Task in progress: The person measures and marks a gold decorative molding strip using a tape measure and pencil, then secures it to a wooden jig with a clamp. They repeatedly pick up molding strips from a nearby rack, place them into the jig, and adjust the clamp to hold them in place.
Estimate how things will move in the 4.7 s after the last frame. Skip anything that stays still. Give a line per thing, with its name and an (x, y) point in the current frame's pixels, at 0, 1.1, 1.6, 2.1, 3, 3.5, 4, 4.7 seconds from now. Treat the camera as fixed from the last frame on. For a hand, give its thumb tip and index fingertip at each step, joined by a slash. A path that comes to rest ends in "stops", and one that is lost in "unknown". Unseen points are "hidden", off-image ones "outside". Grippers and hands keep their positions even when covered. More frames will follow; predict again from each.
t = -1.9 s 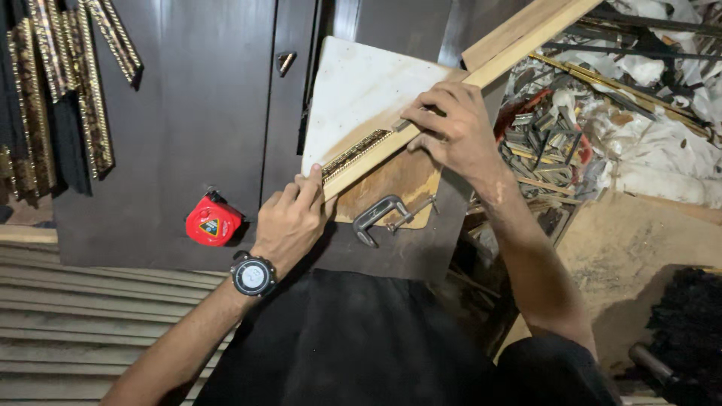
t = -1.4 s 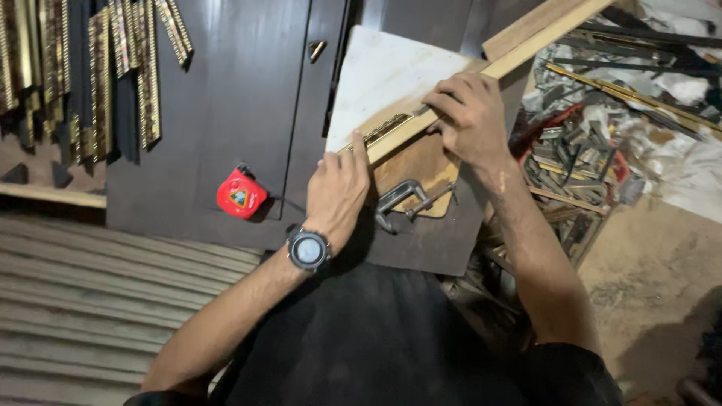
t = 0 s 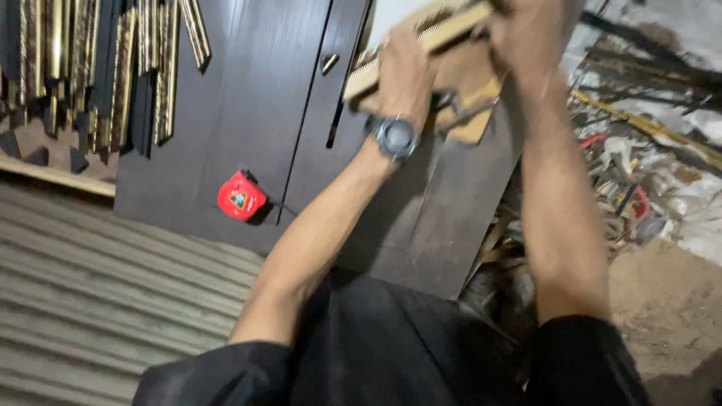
wooden miter jig: (449, 30) (418, 120) (432, 114) (450, 111) (447, 116) (442, 121) (438, 116) (441, 121)
metal C-clamp: (451, 111) (451, 111) (451, 111) (423, 192) (473, 107) (469, 110) (464, 120) (456, 123)
short dark stop piece: hidden (438, 97) (450, 88) (458, 91) hidden hidden hidden hidden
gold molding strip: (417, 29) (358, 219) hidden hidden (383, 218) stops
left hand: (418, 63)/(405, 54) (351, 224)/(351, 216) (447, 114)/(443, 84) (447, 121)/(446, 90) (448, 124)/(447, 95) (443, 124)/(464, 68) (442, 123)/(458, 68) (445, 126)/(455, 78)
right hand: (489, 18)/(494, 3) (458, 104)/(450, 87) (456, 105)/(458, 79) (404, 208)/(405, 186) (480, 106)/(495, 82) (464, 110)/(477, 89) (487, 150)/(502, 134) (478, 175)/(477, 166)

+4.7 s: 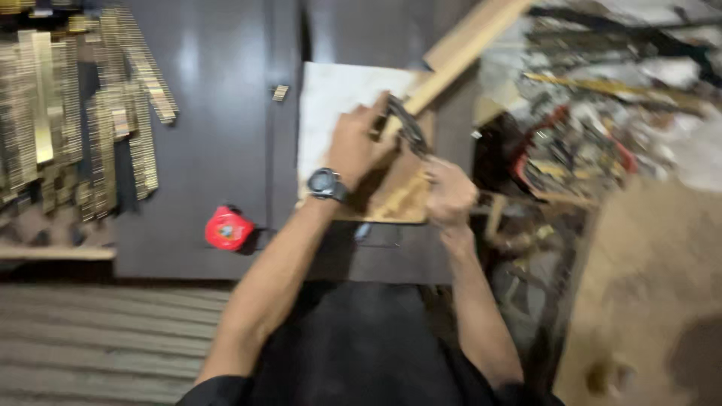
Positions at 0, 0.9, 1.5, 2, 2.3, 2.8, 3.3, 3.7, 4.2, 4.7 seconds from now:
metal C-clamp: (408, 127) (409, 129) (405, 120) (406, 126) (408, 121) (399, 119) (397, 127) stops
left hand: (395, 133)/(390, 88) (393, 137)/(386, 91) (394, 133)/(390, 81) (383, 137)/(401, 89) (388, 136)/(398, 87) (386, 142)/(395, 91) (387, 144)/(395, 99) (384, 149)/(392, 105) (364, 144)/(388, 103) (378, 141)/(388, 100)
right hand: (438, 171)/(434, 162) (427, 185)/(429, 175) (453, 144)/(443, 146) (450, 134)/(441, 133) (450, 133)/(454, 136) (392, 182)/(405, 176) (380, 187)/(407, 188) (383, 198)/(389, 194) (458, 140)/(434, 171) (456, 137)/(438, 146)

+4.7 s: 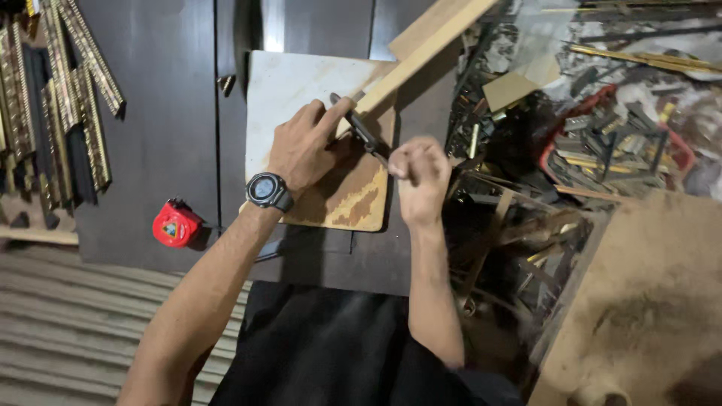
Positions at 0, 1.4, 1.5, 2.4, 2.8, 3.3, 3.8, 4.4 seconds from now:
wooden miter jig: (344, 130) (353, 121) (351, 123) (352, 119) (354, 120) (342, 132) (312, 139) (312, 139)
metal C-clamp: (361, 129) (376, 117) (376, 122) (384, 116) (387, 112) (366, 128) (350, 128) (350, 128)
red tape measure: (176, 224) (176, 224) (176, 224) (176, 224) (176, 224) (176, 224) (176, 224) (166, 238)
short dark stop piece: (354, 98) hidden hidden (368, 80) (354, 91) (339, 104) (324, 116) (324, 116)
left hand: (341, 142)/(347, 97) (354, 128)/(371, 90) (355, 131)/(371, 89) (366, 121)/(382, 84) (365, 135)/(378, 88) (366, 128)/(373, 90) (286, 248)/(280, 235) (223, 263)/(207, 233)
right hand: (424, 144)/(405, 153) (432, 132)/(424, 139) (430, 143)/(422, 137) (454, 127)/(443, 144) (450, 135)/(444, 137) (423, 138)/(425, 139) (447, 212)/(441, 200) (431, 213)/(429, 203)

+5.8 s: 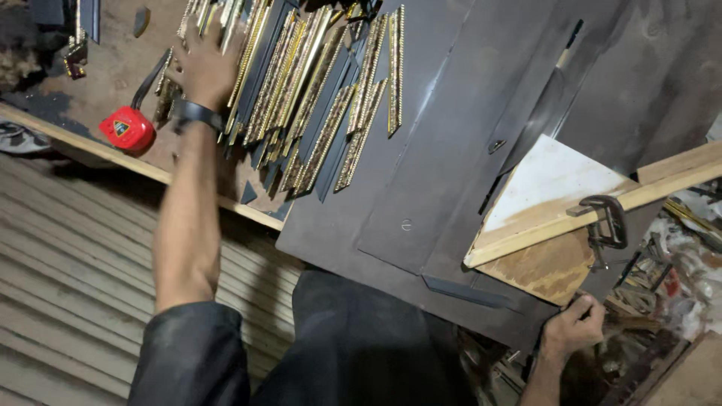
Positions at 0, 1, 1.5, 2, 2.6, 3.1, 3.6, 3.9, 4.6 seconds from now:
wooden miter jig: (558, 222) (558, 222) (558, 222) (583, 230) (631, 155) (630, 230) stops
gold molding strip: (468, 293) (468, 293) (441, 297) (458, 317) stops
gold molding strip: hidden hidden (427, 207) (503, 237) (570, 149) (504, 262) (470, 300) stops
gold molding strip: hidden hidden hidden hidden hidden (386, 93) (460, 196) (444, 198) (482, 206)
left hand: (228, 33)/(212, 17) (371, 112)/(345, 92) (418, 229)/(413, 227) (466, 251)/(464, 239) (421, 145)/(409, 135) (338, 113)/(337, 111) (394, 205)/(384, 200) (376, 210)/(376, 189) (470, 202)/(457, 199)
right hand: (591, 295)/(583, 295) (592, 299)/(581, 297) (481, 325)/(492, 296) (512, 231)/(519, 216) (583, 156)/(573, 141) (530, 276)/(520, 263) (539, 271)/(545, 262) (538, 281)/(540, 273) (495, 302)/(497, 291)

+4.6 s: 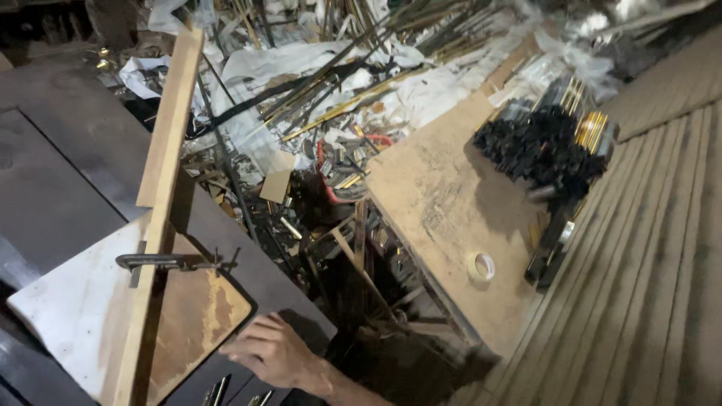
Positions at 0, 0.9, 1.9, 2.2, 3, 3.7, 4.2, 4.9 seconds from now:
wooden miter jig: (138, 316) (140, 244) (105, 209) (100, 220) (131, 274) (89, 203) (126, 257) (124, 262)
gold molding strip: (20, 400) (59, 347) (40, 281) (34, 297) outside stops
gold molding strip: hidden hidden outside outside (88, 339) (31, 244) (105, 356) (167, 394)
gold molding strip: hidden hidden hidden hidden hidden hidden outside (67, 333)
left hand: (88, 355)/(99, 352) (95, 366)/(90, 360) outside outside (109, 368)/(100, 365) outside outside (85, 365)/(79, 365)
right hand: (224, 359)/(219, 349) (122, 307)/(109, 298) (100, 242)/(77, 241) (103, 258)/(75, 260) (174, 347)/(154, 351) (95, 222)/(58, 230) (140, 312)/(119, 316) (121, 321)/(96, 305)

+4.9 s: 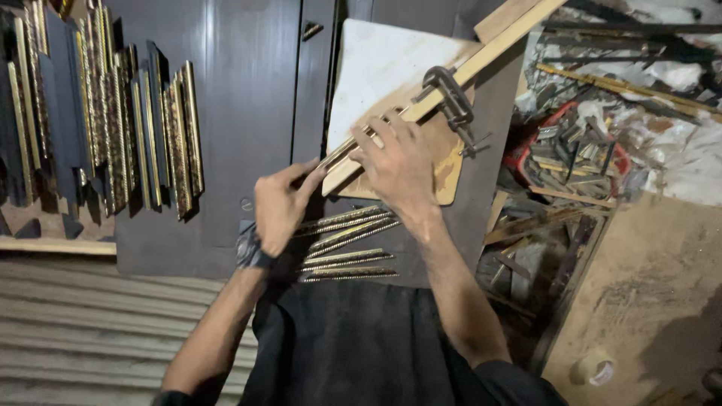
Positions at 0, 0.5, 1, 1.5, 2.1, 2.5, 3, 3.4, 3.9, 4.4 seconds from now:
wooden miter jig: (404, 120) (430, 65) (414, 107) (418, 109) (414, 107) (426, 49) (404, 110) stops
gold molding strip: (359, 140) (384, 76) (371, 132) (340, 205) stops
gold molding strip: hidden hidden (175, 114) (343, 169) (369, 119) (387, 60) (346, 173) (343, 220) stops
gold molding strip: hidden hidden hidden hidden hidden hidden hidden (166, 125) (181, 159) (351, 142)
left hand: (322, 163)/(314, 156) (247, 138)/(222, 124) (190, 143)/(176, 137) (328, 191)/(327, 171) (334, 155)/(330, 150) (215, 162)/(180, 144) (180, 144)/(154, 142) (177, 148)/(150, 131) (201, 165)/(202, 153) (312, 168)/(308, 159)
right hand: (355, 155)/(356, 129) (406, 87)/(383, 75) (386, 149)/(372, 132) (352, 165)/(344, 156) (378, 144)/(360, 122) (393, 90)/(375, 74) (363, 178)/(353, 169) (348, 203)/(346, 191) (339, 199)/(340, 172) (372, 131)/(368, 114)

